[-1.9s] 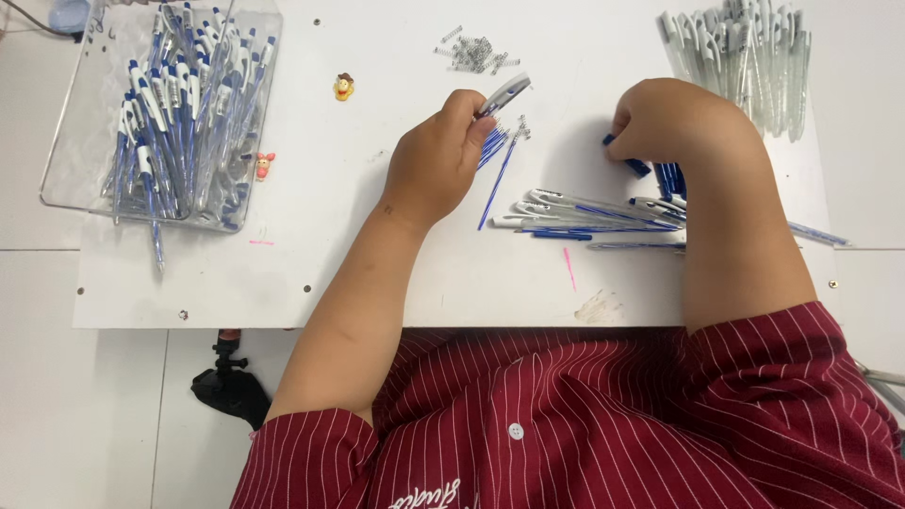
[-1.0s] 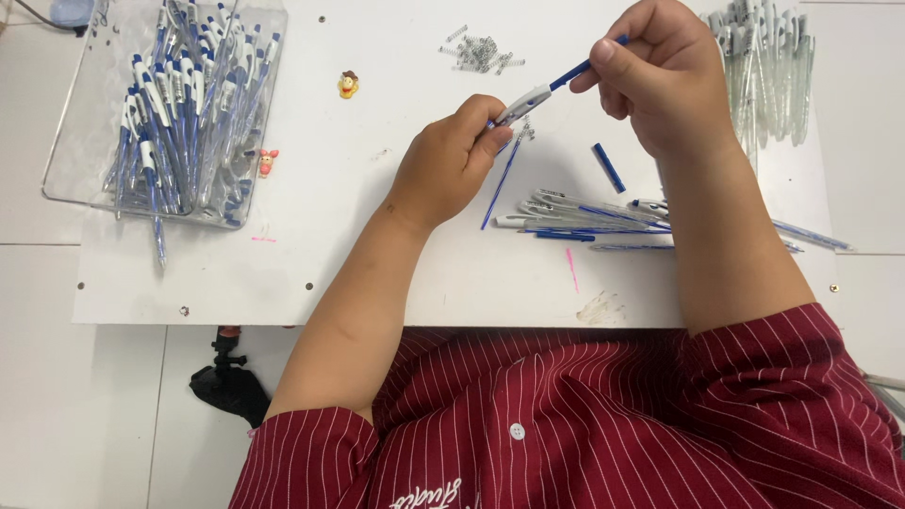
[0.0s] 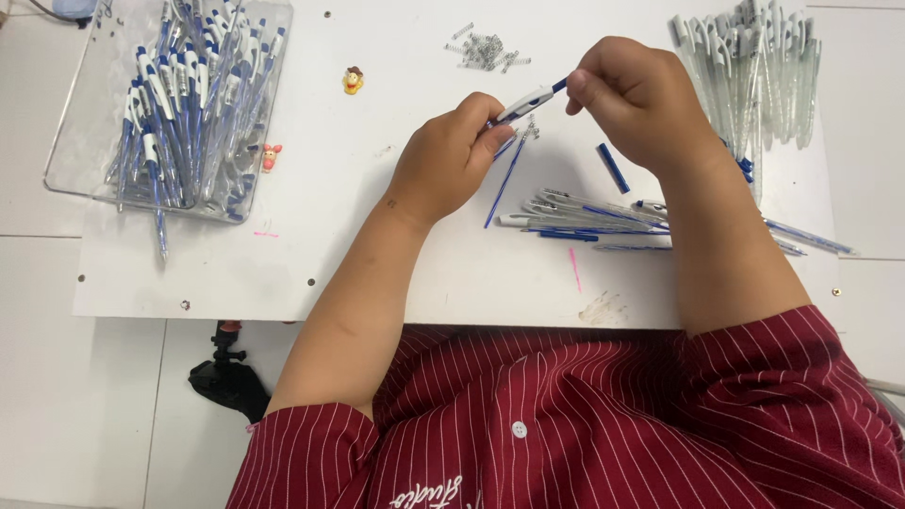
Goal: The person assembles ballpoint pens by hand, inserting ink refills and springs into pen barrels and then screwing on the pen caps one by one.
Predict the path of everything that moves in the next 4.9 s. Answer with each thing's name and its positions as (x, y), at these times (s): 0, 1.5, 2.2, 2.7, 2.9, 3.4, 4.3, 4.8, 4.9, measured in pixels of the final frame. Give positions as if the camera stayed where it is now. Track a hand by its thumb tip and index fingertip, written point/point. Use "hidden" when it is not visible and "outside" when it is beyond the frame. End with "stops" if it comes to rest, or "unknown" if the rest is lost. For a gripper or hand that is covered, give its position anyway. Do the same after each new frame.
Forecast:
clear pen barrel with white clip: (502, 119) (508, 127) (149, 98) (171, 137) stops
blue pen plunger: (561, 85) (553, 102) hidden hidden hidden hidden hidden hidden hidden
clear pen barrel with white clip: hidden hidden hidden hidden hidden hidden (524, 103) (450, 83) (465, 83)
left hand: (502, 128)/(491, 131) (504, 139)/(492, 139) (156, 102)/(139, 89) (352, 78)/(356, 72) (470, 113)/(468, 122) (425, 102)/(423, 85) (531, 138)/(526, 116) (453, 96)/(450, 48) (464, 99)/(467, 59)
right hand: (575, 79)/(575, 101) (561, 76)/(577, 132) (537, 136)/(551, 129) (558, 133)/(555, 135) (657, 83)/(653, 93) (713, 65)/(767, 60) (523, 98)/(524, 104) (532, 128)/(522, 121) (546, 120)/(543, 102)

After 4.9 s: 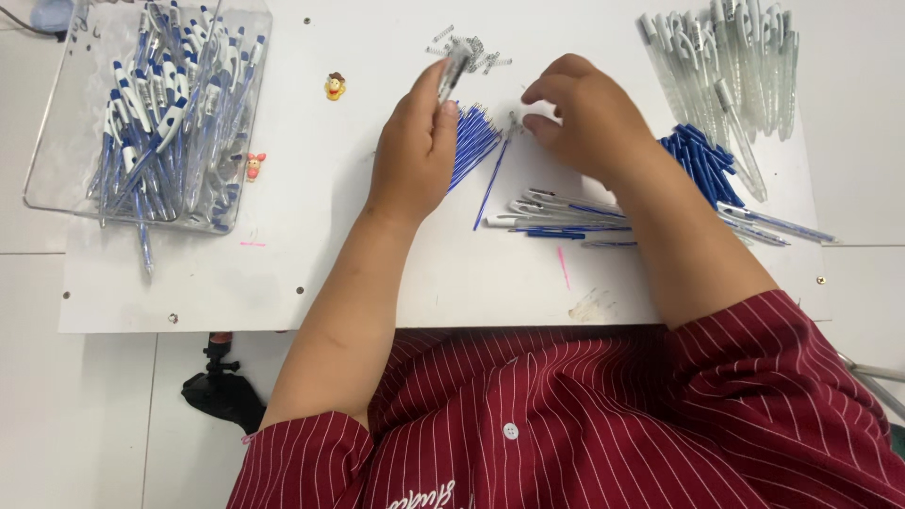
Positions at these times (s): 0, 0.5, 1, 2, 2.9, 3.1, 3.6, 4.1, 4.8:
clear pen barrel with white clip: (447, 88) (462, 117) (467, 111) (464, 113) (453, 110) (461, 113) (465, 122) (460, 119) (469, 128)
small metal spring: (515, 124) (515, 122) (497, 110) (490, 114) (485, 109) (489, 116) (544, 126) (594, 136) (590, 134)
left hand: (446, 104)/(448, 63) (466, 130)/(452, 139) (479, 124)/(482, 141) (477, 122)/(467, 148) (478, 126)/(474, 128) (478, 131)/(454, 148) (485, 131)/(445, 153) (462, 128)/(433, 150) (464, 134)/(448, 152)
right hand: (530, 122)/(527, 104) (526, 122)/(525, 119) (499, 119)/(503, 116) (501, 113)/(509, 90) (504, 116)/(501, 103) (497, 130)/(496, 109) (556, 101)/(541, 92) (620, 132)/(622, 127) (612, 127)/(603, 138)

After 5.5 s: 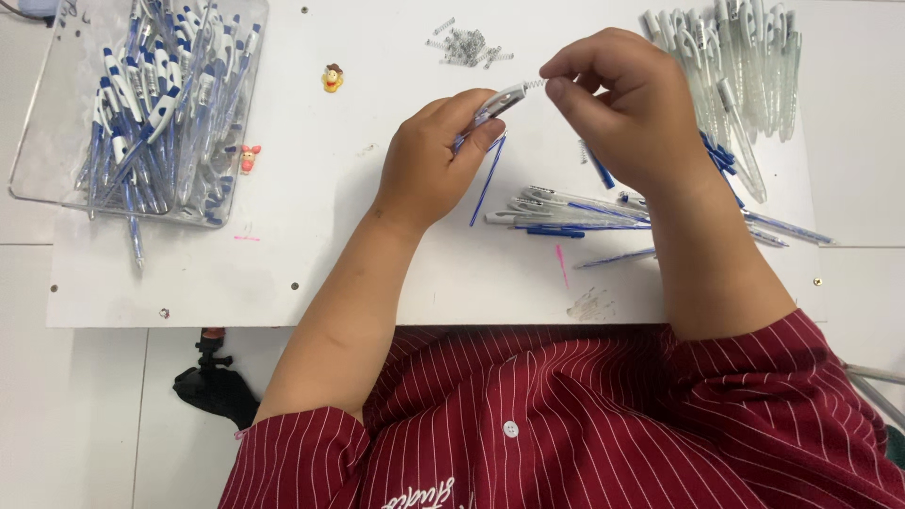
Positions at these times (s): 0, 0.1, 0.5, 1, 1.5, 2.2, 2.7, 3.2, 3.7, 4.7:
clear pen barrel with white clip: (481, 117) (479, 117) (478, 121) (480, 129) (467, 106) (487, 119) (497, 133) (470, 97) (496, 129) (485, 122)
small metal spring: (534, 85) (532, 85) (530, 91) (528, 105) hidden hidden hidden hidden hidden hidden
blue ink refill: (486, 181) (486, 181) (486, 181) (486, 181) (481, 199) (631, 63) (599, 64) (474, 91) (505, 128) (500, 112)
left hand: (492, 123)/(502, 106) (492, 123)/(499, 109) (490, 127)/(495, 113) (495, 135)/(490, 138) (477, 114)/(472, 121) (491, 128)/(502, 113) (500, 144)/(509, 133) (473, 106)/(475, 110) (501, 139)/(499, 126) (490, 131)/(486, 127)
right hand: (557, 84)/(549, 79) (554, 87)/(544, 82) (552, 90)/(542, 88) (535, 103)/(529, 98) (511, 189)/(480, 195) (676, 31)/(670, 33) (611, 51)/(604, 57) (538, 141)/(538, 148) (528, 115)/(531, 115) (572, 83)/(581, 28)

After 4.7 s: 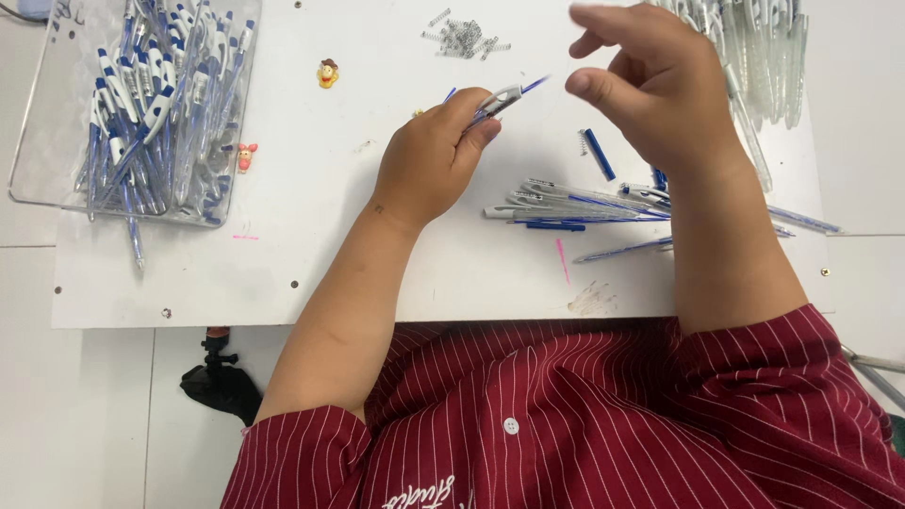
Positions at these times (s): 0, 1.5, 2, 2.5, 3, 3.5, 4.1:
clear pen barrel with white clip: (482, 113) (494, 131) (490, 127) (485, 122) (498, 124) stops
blue pen plunger: (598, 154) (586, 82) (568, 68) (552, 79) (541, 94) stops
left hand: (488, 123)/(484, 119) (504, 139)/(486, 147) (498, 134)/(482, 144) (495, 137)/(467, 147) (494, 137)/(490, 149) (495, 140)/(478, 159) (500, 145)/(492, 169)
right hand: (570, 71)/(579, 14) (597, 93)/(567, 47) (585, 52)/(593, 42) (559, 68)/(565, 63) (548, 87)/(542, 103) (546, 87)/(541, 106) (548, 88)/(535, 88)

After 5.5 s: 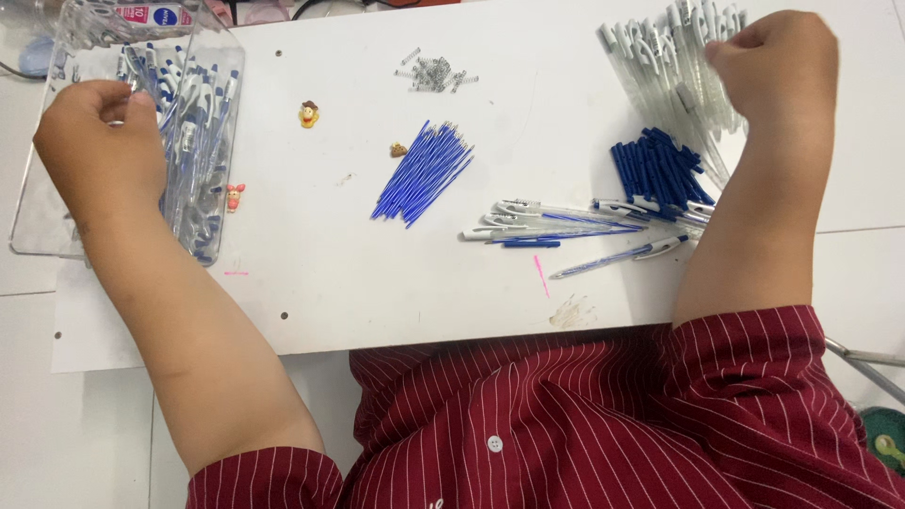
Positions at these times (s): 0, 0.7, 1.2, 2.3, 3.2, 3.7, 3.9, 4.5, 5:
clear pen barrel with white clip: (130, 99) (110, 207) stops
pile of clear pen barrels: (676, 68) (640, 62) (560, 91) (553, 89) stops
clear pen barrel with white clip: hidden hidden hidden hidden (362, 78) (395, 112) (413, 126) (426, 140) (389, 117)
small metal spring: hidden hidden hidden hidden (463, 82) (444, 87) (444, 98) (448, 110) (487, 82)
left hand: (138, 94)/(130, 88) (313, 108)/(292, 89) (325, 120)/(316, 111) (373, 127)/(375, 121) (372, 77)/(377, 67) (432, 110)/(422, 107) (430, 116)/(432, 133) (445, 129)/(452, 139) (397, 117)/(390, 128)
right hand: (712, 47)/(720, 60) (599, 82)/(689, 16) (568, 72)/(583, 41) (576, 57)/(582, 52) (481, 74)/(479, 76) (460, 93)/(458, 96) (463, 107)/(459, 108) (467, 109)/(465, 120) (506, 84)/(500, 89)

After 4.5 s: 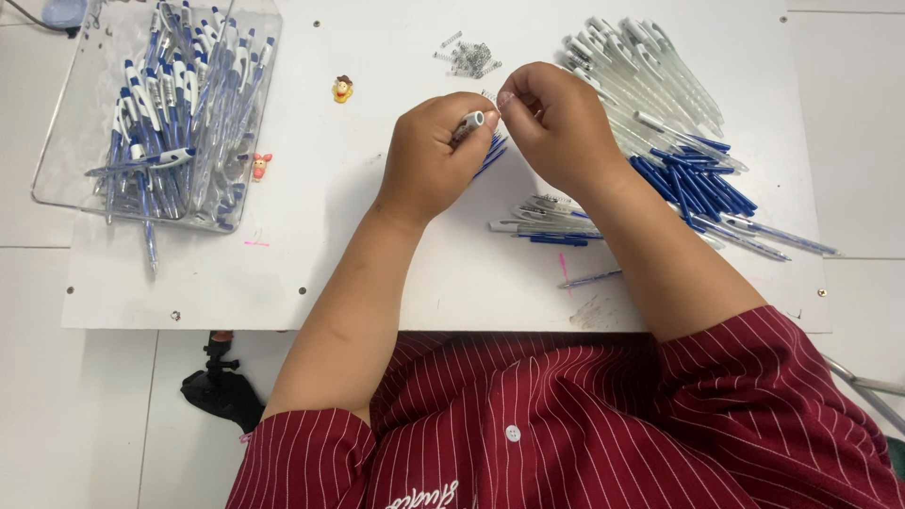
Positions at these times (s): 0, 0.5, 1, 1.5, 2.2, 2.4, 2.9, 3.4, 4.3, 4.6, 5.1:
clear pen barrel with white clip: (467, 127) (424, 101) (463, 119) (458, 117) (432, 104) (434, 103) (457, 127) (450, 117) (462, 131) (473, 136) (476, 138)
small metal spring: (491, 99) (529, 75) (492, 105) hidden hidden hidden hidden hidden hidden hidden hidden
blue ink refill: hidden hidden hidden hidden (477, 146) (511, 92) (542, 75) hidden hidden hidden hidden
left hand: (487, 118)/(493, 129) (432, 103)/(423, 113) (485, 113)/(485, 108) (478, 112)/(479, 108) (448, 91)/(443, 105) (444, 98)/(459, 104) (484, 118)/(484, 118) (451, 121)/(464, 109) (455, 136)/(475, 122) (477, 143)/(489, 128) (480, 143)/(490, 123)
right hand: (508, 100)/(505, 112) (549, 78)/(541, 83) (509, 109)/(499, 105) (482, 129)/(490, 67) (492, 151)/(482, 160) (531, 102)/(521, 97) (519, 93)/(536, 76) (550, 187)/(553, 174) (584, 151)/(600, 159) (555, 118)/(555, 113) (550, 113)/(552, 106)

